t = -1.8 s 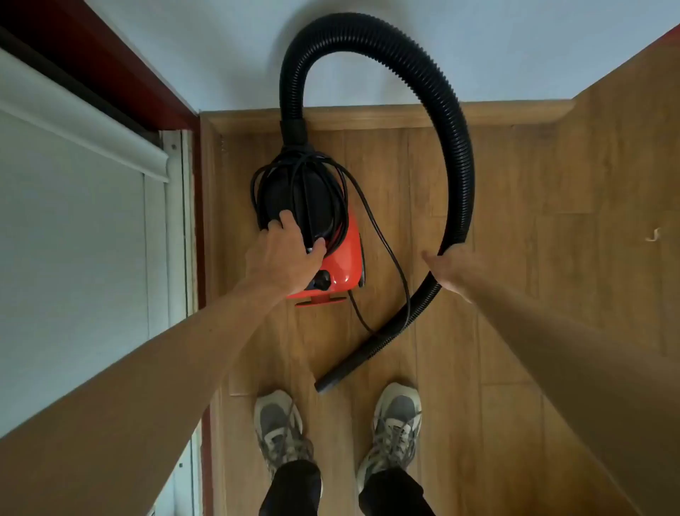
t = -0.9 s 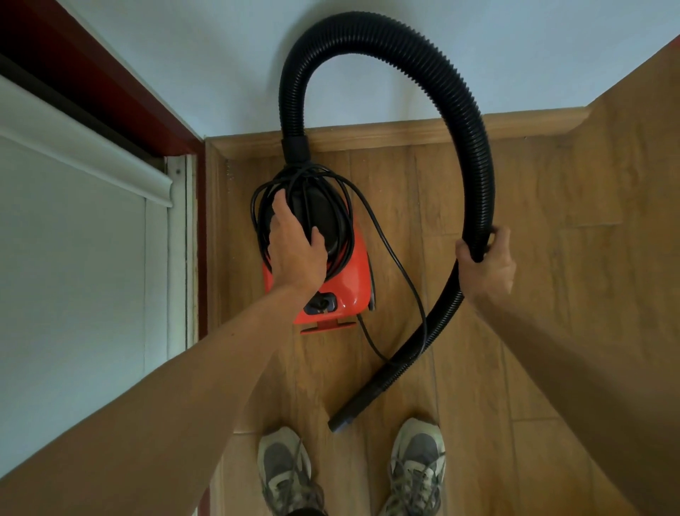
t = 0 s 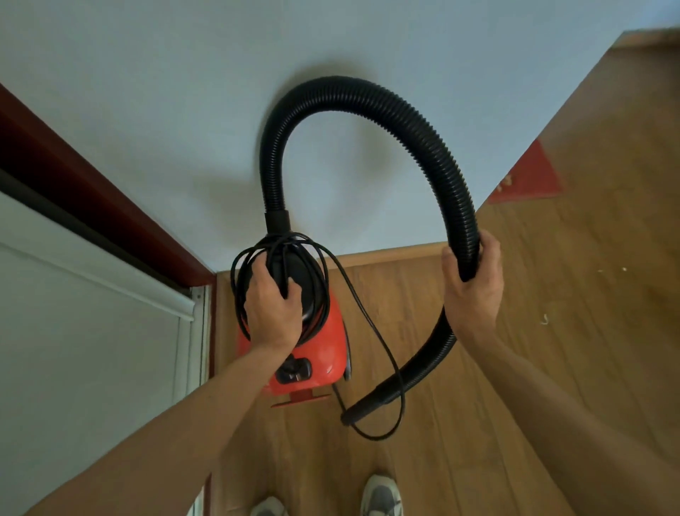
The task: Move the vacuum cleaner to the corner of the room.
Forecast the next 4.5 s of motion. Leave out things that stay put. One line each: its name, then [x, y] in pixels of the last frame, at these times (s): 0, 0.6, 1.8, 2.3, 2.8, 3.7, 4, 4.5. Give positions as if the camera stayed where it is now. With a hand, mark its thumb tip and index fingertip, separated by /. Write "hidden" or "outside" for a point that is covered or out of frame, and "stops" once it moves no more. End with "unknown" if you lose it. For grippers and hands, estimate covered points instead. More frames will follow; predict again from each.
red and black vacuum cleaner: [295, 319] [436, 258] hidden hidden hidden hidden hidden hidden
black ribbed vacuum hose: [427, 147] outside hidden hidden hidden hidden hidden hidden
black power cord with plug: [292, 370] [430, 345] hidden hidden hidden hidden hidden hidden
left hand: [288, 276]/[268, 251] [478, 137]/[462, 84] unknown
right hand: [445, 251]/[465, 234] outside unknown

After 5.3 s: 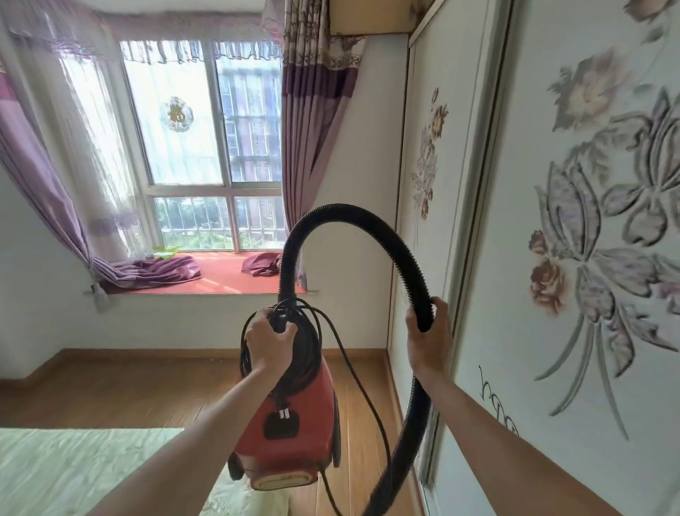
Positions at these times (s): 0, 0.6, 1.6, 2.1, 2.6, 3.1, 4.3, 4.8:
red and black vacuum cleaner: [285, 396] [293, 313] [299, 262] [252, 261] [205, 250] [162, 258] [46, 273] [28, 277]
black ribbed vacuum hose: [401, 253] [373, 226] [336, 196] [283, 202] [229, 193] [172, 200] [50, 214] [29, 227]
black power cord with plug: [283, 404] [292, 319] [298, 265] [254, 263] [206, 254] [165, 262] [53, 275] [34, 279]
left hand: [290, 321]/[277, 314] [299, 269]/[291, 266] [294, 232]/[287, 231] [245, 233]/[237, 232] [196, 226]/[189, 225] [145, 235]/[136, 235] [25, 253]/[12, 252] [7, 261]/outside
right hand: [410, 307]/[424, 303] [380, 261]/[390, 259] [343, 217]/[350, 217] [292, 221]/[297, 220] [240, 214]/[245, 213] [188, 220]/[191, 217] [76, 234]/[79, 232] [53, 243]/[57, 241]

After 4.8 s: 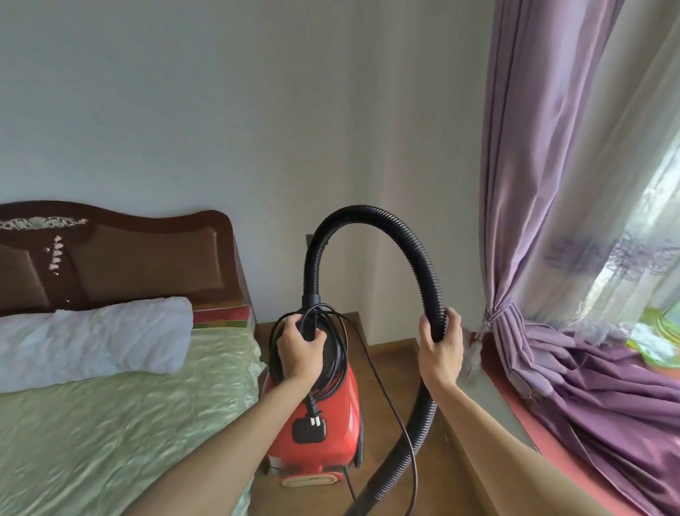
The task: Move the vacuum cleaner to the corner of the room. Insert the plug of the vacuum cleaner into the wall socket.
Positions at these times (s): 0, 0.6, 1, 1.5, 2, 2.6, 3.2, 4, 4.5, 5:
red and black vacuum cleaner: [313, 396] [330, 382] [328, 416] [337, 438] [341, 447] [341, 449] [342, 442] stops
black ribbed vacuum hose: [416, 253] [394, 292] [385, 334] [391, 367] [395, 379] [397, 384] [394, 391] [368, 373] stops
black power cord with plug: [313, 413] [335, 391] [331, 426] [338, 449] [343, 458] [342, 463] [339, 452] stops
left hand: [319, 329]/[307, 318] [335, 338]/[325, 329] [333, 376]/[325, 368] [343, 404]/[335, 394] [348, 414]/[341, 404] [345, 422]/[338, 410] [336, 411]/[327, 411] [290, 402]/[278, 395] [300, 414]/[284, 412] [338, 446]/[320, 450]
right hand: [426, 318]/[442, 310] [403, 334]/[414, 330] [390, 373]/[400, 369] [391, 416]/[399, 414] [393, 424]/[400, 423] [393, 434]/[398, 434] [393, 432]/[410, 435] [337, 388]/[333, 373] [341, 386]/[333, 376] [355, 404]/[343, 399]

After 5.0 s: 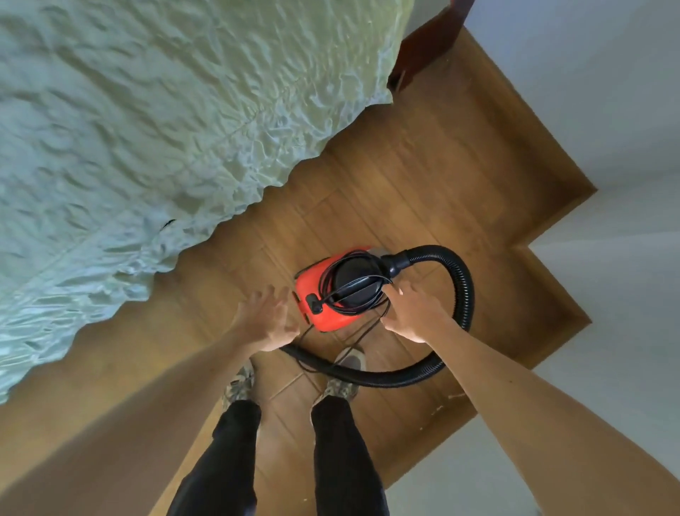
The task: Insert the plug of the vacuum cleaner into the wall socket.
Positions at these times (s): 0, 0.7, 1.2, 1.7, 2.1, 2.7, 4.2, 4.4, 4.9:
black power cord with plug: [316, 304] [315, 306] [311, 303] [284, 266] [240, 183] hidden hidden hidden hidden
left hand: [296, 324]/[284, 293] [324, 318]/[317, 299] [317, 306]/[316, 302] [291, 269]/[288, 267] [252, 190]/[247, 187] unknown
right hand: [382, 315]/[384, 284] [355, 286]/[352, 275] [362, 285]/[358, 282] [355, 267]/[360, 266] [352, 193]/[357, 199] unknown

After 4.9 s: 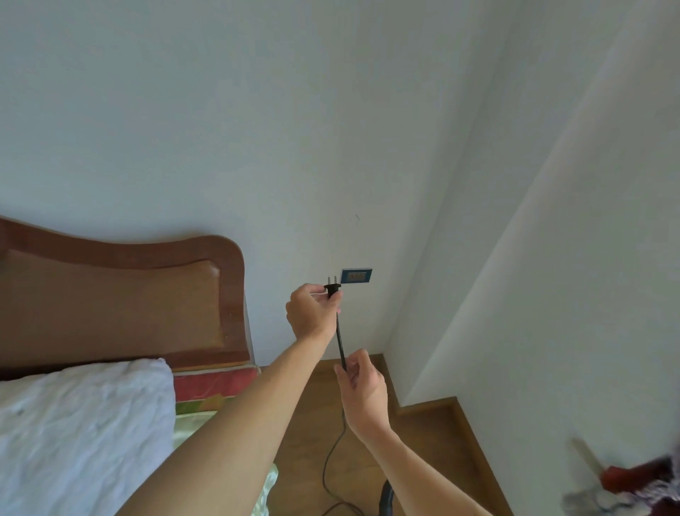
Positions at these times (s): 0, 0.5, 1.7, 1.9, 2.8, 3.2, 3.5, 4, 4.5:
black power cord with plug: [333, 288] [348, 284] [356, 280] [355, 278] stops
left hand: [339, 291]/[330, 291] [353, 284]/[348, 290] [358, 282]/[356, 286] [358, 279]/[356, 285] [356, 280]/[355, 285] [355, 279]/[355, 284] stops
right hand: [339, 367]/[346, 370] [356, 354]/[358, 360] [358, 322]/[358, 323] [356, 318]/[356, 318] [355, 314]/[355, 313] [356, 311]/[356, 310] stops

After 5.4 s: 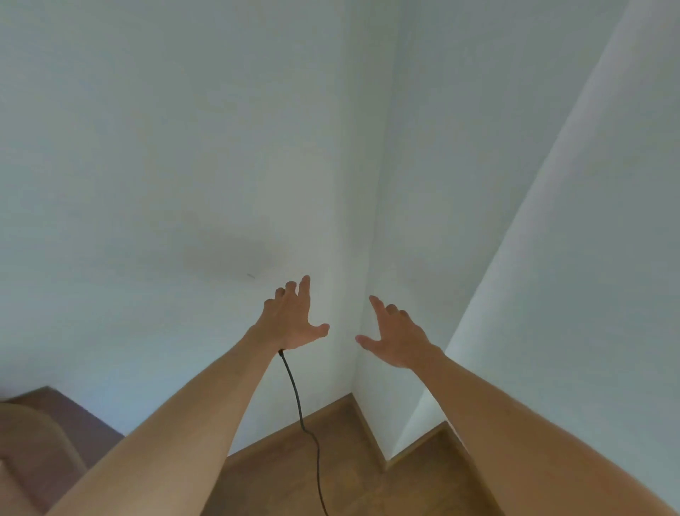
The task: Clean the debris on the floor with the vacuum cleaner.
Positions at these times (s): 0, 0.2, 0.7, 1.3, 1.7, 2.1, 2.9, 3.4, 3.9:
left hand: [330, 324]/[305, 274] [356, 284]/[333, 228] [454, 215]/[445, 135] [608, 252]/[630, 164] outside outside outside outside outside
right hand: [357, 333]/[374, 293] [396, 284]/[415, 238] [519, 226]/[534, 173] outside outside unknown

